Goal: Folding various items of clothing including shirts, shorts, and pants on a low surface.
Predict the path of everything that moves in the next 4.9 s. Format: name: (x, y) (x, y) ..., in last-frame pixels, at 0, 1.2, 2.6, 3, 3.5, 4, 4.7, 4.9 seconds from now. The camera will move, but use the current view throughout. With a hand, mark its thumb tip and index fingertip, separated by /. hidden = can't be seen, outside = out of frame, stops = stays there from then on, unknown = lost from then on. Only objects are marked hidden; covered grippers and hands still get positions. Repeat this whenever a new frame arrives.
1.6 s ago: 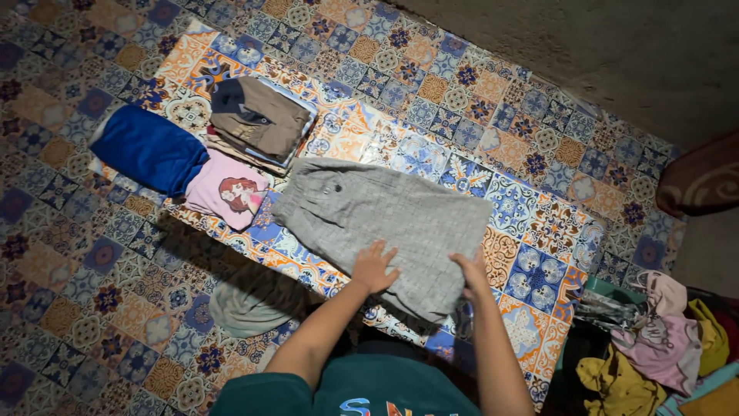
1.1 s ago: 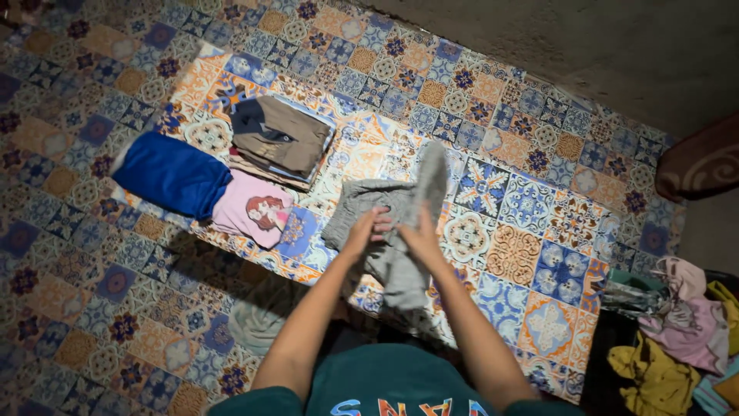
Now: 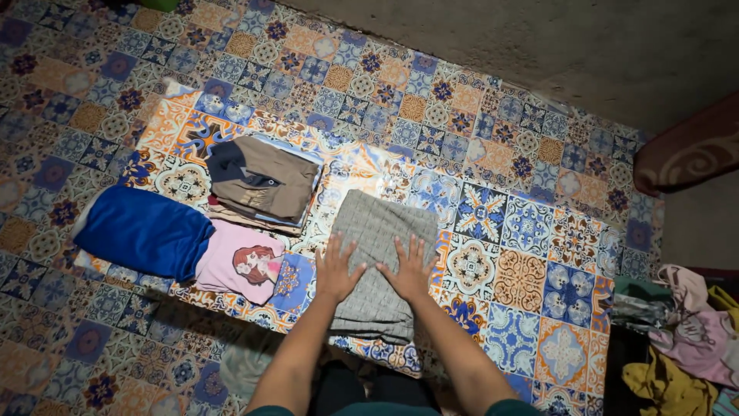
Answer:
grey checked shorts: (379, 263) (451, 239) (443, 275) (439, 291) (372, 340) (270, 326) (173, 213) (147, 180)
left hand: (366, 267)/(353, 239) (375, 245)/(387, 229) (397, 247)/(378, 239) (390, 264)/(373, 270) (316, 305)/(312, 308) (169, 350)/(198, 317) (214, 222)/(192, 218) (185, 194)/(168, 189)
right hand: (376, 266)/(398, 236) (490, 249)/(477, 240) (463, 263)/(467, 246) (468, 258)/(482, 246) (411, 292)/(402, 293) (330, 281)/(316, 277) (237, 199)/(233, 198) (216, 170)/(200, 171)

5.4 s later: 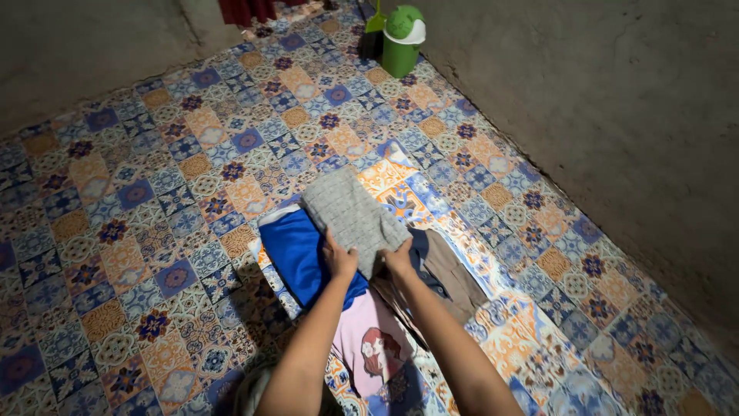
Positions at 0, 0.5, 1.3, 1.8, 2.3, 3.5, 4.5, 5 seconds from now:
grey checked shorts: (354, 217) (331, 208) stops
left hand: (356, 247)/(325, 226) (367, 286)/(355, 259) (420, 406)/(428, 368) outside outside outside outside outside
right hand: (383, 249)/(412, 234) (379, 285)/(401, 261) outside outside outside outside outside outside

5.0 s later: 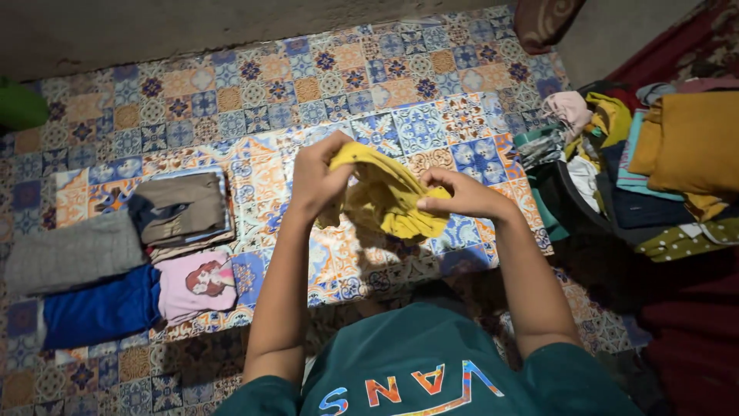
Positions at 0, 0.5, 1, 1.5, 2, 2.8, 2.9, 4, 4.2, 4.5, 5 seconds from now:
yellow polka-dot shirt: (383, 194) (395, 197) (448, 132) (388, 182) (364, 176) (366, 201) (366, 204) (384, 216) (381, 215) (379, 213) (371, 204)
left hand: (352, 163)/(355, 150) (346, 131)/(345, 124) (382, 93)/(378, 84) (318, 137)/(325, 133) (321, 171)/(311, 155) (372, 258)/(372, 250) (361, 259)/(360, 252) (380, 267)/(383, 280) (354, 269)/(363, 265) (363, 283)/(363, 290) (320, 224)/(332, 222)
right hand: (421, 201)/(427, 197) (430, 182)/(425, 163) (423, 166)/(429, 142) (336, 209)/(339, 187) (349, 201)/(350, 184) (400, 258)/(397, 244) (390, 260)/(391, 254) (433, 258)/(425, 247) (434, 252)/(426, 243) (442, 255)/(426, 244) (424, 217)/(420, 215)

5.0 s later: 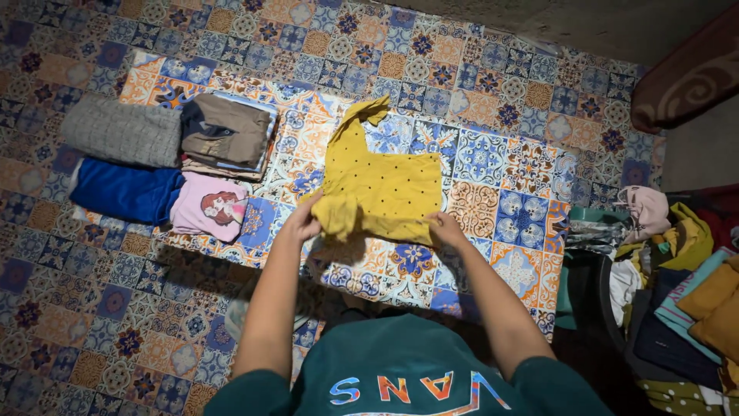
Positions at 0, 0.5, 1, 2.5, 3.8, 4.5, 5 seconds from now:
yellow polka-dot shirt: (381, 191) (373, 185) (370, 185) (366, 195) (369, 197) (366, 204) (358, 207)
left hand: (322, 190)/(335, 192) (336, 194)/(329, 188) (330, 220)/(310, 206) (339, 244)/(348, 218) (338, 156)/(326, 144) (309, 196)/(315, 184) (334, 214)/(332, 192)
right hand: (426, 225)/(424, 221) (418, 219)/(425, 202) (415, 213)/(427, 193) (374, 252)/(367, 216) (418, 182)/(414, 159) (421, 225)/(418, 213) (374, 225)/(387, 204)

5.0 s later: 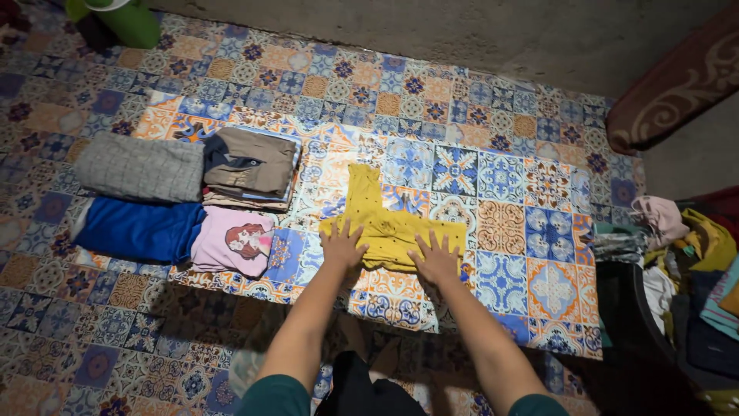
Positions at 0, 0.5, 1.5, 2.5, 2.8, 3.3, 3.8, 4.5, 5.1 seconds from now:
yellow polka-dot shirt: (390, 237) (394, 238) (398, 235) (393, 240) (396, 242) (393, 248) (383, 244) (345, 232) (352, 237)
left hand: (367, 245)/(362, 224) (365, 199)/(345, 188) (367, 231)/(363, 233) (369, 214)/(364, 212) (391, 262)/(395, 239) (401, 281)/(398, 255) (393, 276)/(394, 258) (349, 259)/(353, 238) (351, 255)/(351, 240)
right hand: (408, 253)/(417, 233) (401, 219)/(412, 208) (390, 269)/(395, 257) (438, 244)/(454, 247) (416, 257)/(432, 239) (439, 253)/(454, 258) (424, 231)/(444, 218) (362, 238)/(371, 216) (379, 236)/(409, 232)

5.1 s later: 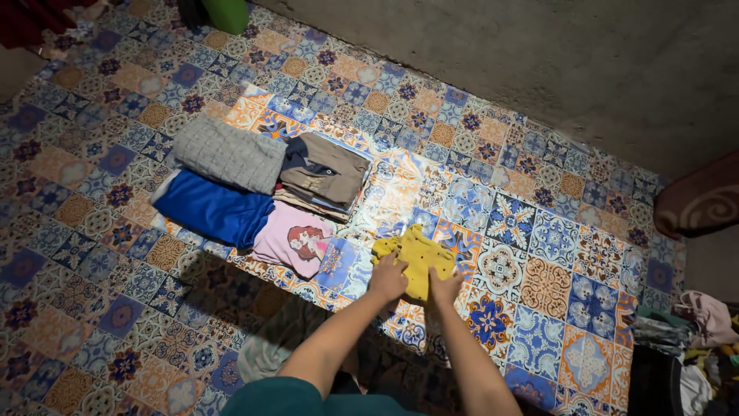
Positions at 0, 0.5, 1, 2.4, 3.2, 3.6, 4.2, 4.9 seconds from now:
yellow polka-dot shirt: (415, 261) (420, 263) (419, 321) (301, 236) (288, 226) stops
left hand: (406, 277)/(407, 262) (402, 249)/(434, 268) (403, 315)/(417, 312) (311, 253)/(293, 243) (293, 260)/(264, 237) (321, 259)/(308, 229) (440, 313)/(437, 278) (530, 358)/(541, 322)
right hand: (433, 264)/(462, 268) (431, 296)/(432, 271) (441, 350)/(447, 329) (327, 224)/(326, 207) (308, 242)/(311, 213) (353, 252)/(361, 221) (480, 329)/(502, 304) (553, 372)/(588, 366)

